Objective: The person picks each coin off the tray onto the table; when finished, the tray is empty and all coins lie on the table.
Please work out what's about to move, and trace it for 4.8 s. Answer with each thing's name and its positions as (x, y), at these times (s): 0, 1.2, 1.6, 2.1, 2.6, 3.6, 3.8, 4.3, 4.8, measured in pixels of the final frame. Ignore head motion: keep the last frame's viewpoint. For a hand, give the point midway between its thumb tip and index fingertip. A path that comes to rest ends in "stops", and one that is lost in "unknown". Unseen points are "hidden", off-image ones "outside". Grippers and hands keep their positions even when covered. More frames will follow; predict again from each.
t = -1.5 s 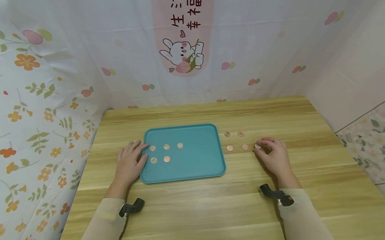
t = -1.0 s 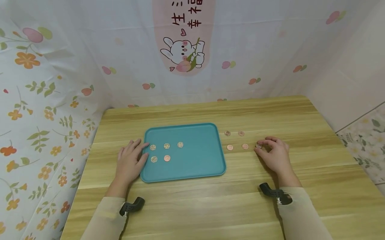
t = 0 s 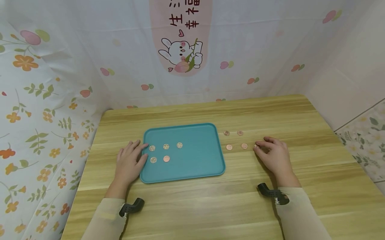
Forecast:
gold coin: (179, 145) (179, 145) (179, 145) (179, 145) (179, 145) (182, 148) (182, 150) stops
right hand: (259, 146) (228, 143) (212, 142) (186, 146) (181, 147) (183, 149) (184, 150) (186, 152) (183, 152)

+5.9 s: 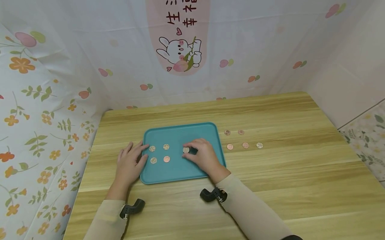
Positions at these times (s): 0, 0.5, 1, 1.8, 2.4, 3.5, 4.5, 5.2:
gold coin: (186, 150) (198, 144) (227, 134) (256, 131) (255, 130) hidden (253, 131) (253, 131)
right hand: (185, 151) (198, 145) (227, 134) (257, 129) (256, 129) (248, 127) (204, 145) (175, 158)

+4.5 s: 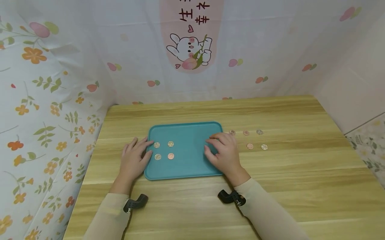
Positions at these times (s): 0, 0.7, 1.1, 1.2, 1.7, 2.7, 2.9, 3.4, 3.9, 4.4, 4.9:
copper coin: (171, 156) (171, 156) (171, 156) (171, 156) (170, 157) (175, 156) (175, 156) (175, 156) (176, 154) (185, 154) (207, 146)
right hand: (209, 144) (180, 156) (173, 156) (173, 156) (170, 158) (175, 157) (174, 159) (174, 159) (175, 155) (184, 156) (207, 147)

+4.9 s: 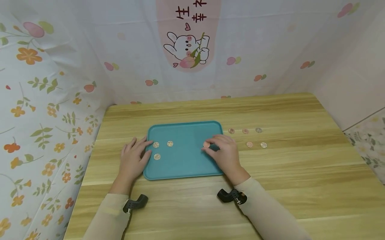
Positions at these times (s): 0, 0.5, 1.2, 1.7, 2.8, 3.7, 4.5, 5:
copper coin: (206, 145) (229, 142) (270, 139) (281, 142) (279, 144) stops
right hand: (206, 146) (230, 143) (271, 140) (283, 141) (281, 145) (280, 141) (236, 135) (203, 138)

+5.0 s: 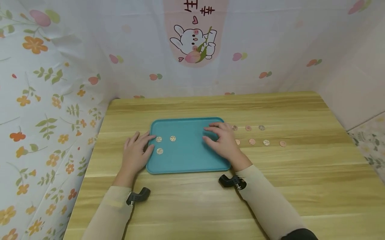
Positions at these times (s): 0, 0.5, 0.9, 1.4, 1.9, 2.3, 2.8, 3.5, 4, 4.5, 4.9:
gold coin: (173, 139) (173, 139) (173, 139) (175, 142) (174, 141) (175, 141) (177, 141) (177, 142) (175, 144) (182, 141) (199, 144)
right hand: (206, 134) (184, 139) (173, 140) (175, 141) (173, 143) (174, 142) (176, 142) (177, 142) (173, 144) (181, 141) (199, 145)

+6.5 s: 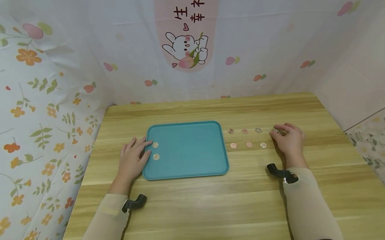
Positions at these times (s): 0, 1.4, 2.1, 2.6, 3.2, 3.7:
right hand: (277, 129) (275, 128) (229, 136) (211, 139) (188, 147) (166, 157)

